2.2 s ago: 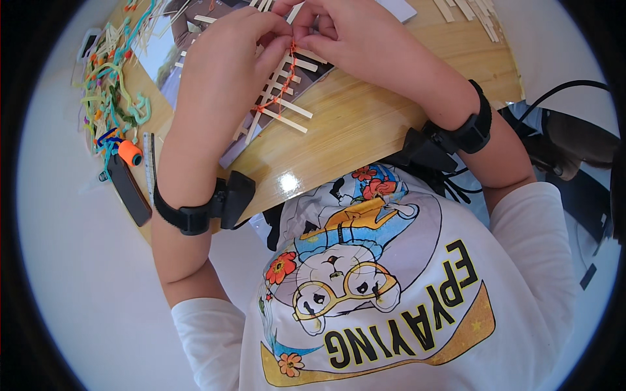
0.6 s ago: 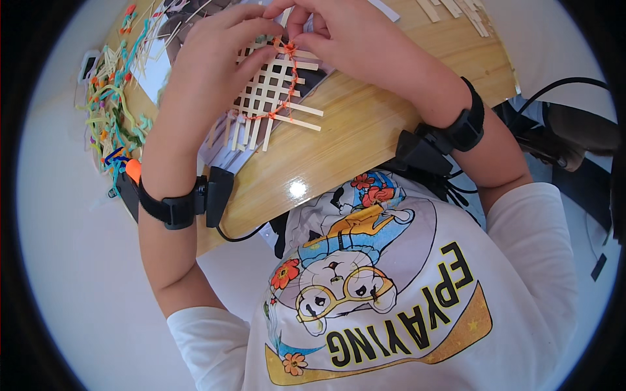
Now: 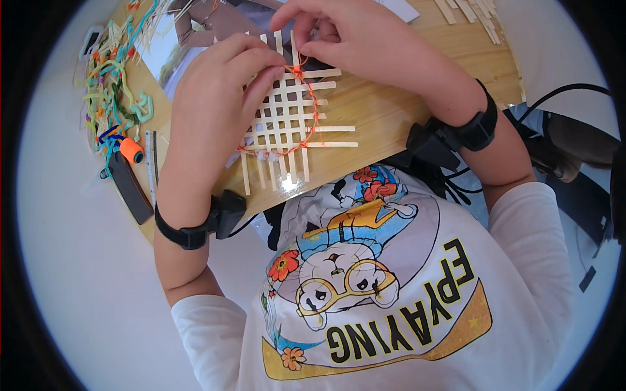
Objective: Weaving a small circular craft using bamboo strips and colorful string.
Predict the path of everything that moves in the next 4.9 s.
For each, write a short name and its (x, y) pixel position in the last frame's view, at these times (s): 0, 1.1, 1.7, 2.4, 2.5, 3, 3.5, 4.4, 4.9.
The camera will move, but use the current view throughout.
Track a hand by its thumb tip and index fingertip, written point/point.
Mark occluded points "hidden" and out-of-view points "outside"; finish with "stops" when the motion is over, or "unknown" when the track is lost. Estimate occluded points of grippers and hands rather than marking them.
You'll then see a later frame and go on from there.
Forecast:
woven bamboo lattice with orange string ring: (276, 110) (275, 109) (283, 104) (288, 106) (289, 105) (289, 108) (288, 107) (283, 115) (280, 121)
left hand: (273, 72)/(274, 62) (292, 78)/(288, 72) (287, 58)/(285, 49) (296, 56)/(292, 44) (299, 57)/(295, 45) (298, 54)/(296, 48) (300, 54)/(294, 49) (279, 61)/(268, 57) (278, 70)/(270, 65)
right hand: (301, 43)/(285, 31) (308, 55)/(322, 65) (310, 51)/(308, 45) (313, 50)/(315, 40) (308, 44)/(309, 36) (319, 46)/(319, 39) (312, 50)/(314, 41) (315, 62)/(313, 52) (335, 89)/(339, 83)

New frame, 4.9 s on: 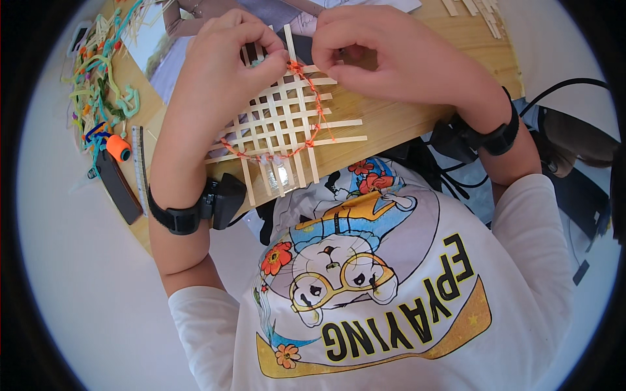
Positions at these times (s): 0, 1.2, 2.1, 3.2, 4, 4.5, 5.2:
woven bamboo lattice with orange string ring: (274, 111) (273, 108) (298, 105) (329, 108) (327, 70) (328, 75) (312, 85)
left hand: (271, 58)/(262, 53) (296, 70)/(293, 42) (288, 44)/(283, 41) (285, 50)/(278, 41) (255, 20)/(247, 17) (285, 34)/(289, 23) (273, 42)/(267, 39)
right hand: (333, 77)/(338, 71) (338, 35)/(334, 30) (317, 29)/(305, 17) (279, 44)/(296, 36) (283, 21)/(302, 16) (275, 38)/(287, 30) (299, 32)/(303, 28)

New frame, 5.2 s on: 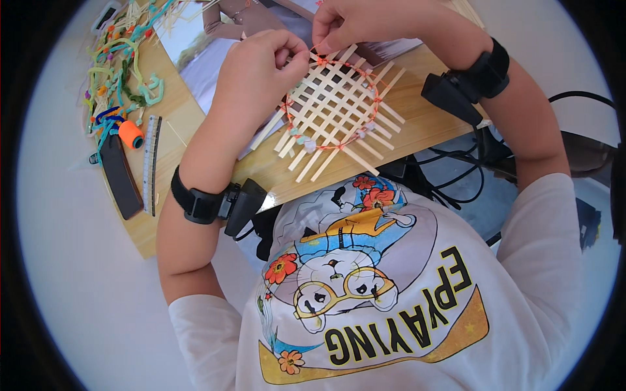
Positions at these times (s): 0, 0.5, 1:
woven bamboo lattice with orange string ring: (332, 103) (339, 123) (342, 128)
left hand: (302, 60)/(296, 56) (316, 74)/(313, 71) (324, 82)/(316, 76)
right hand: (329, 53)/(329, 51) (348, 68)/(346, 66) (358, 82)/(359, 74)

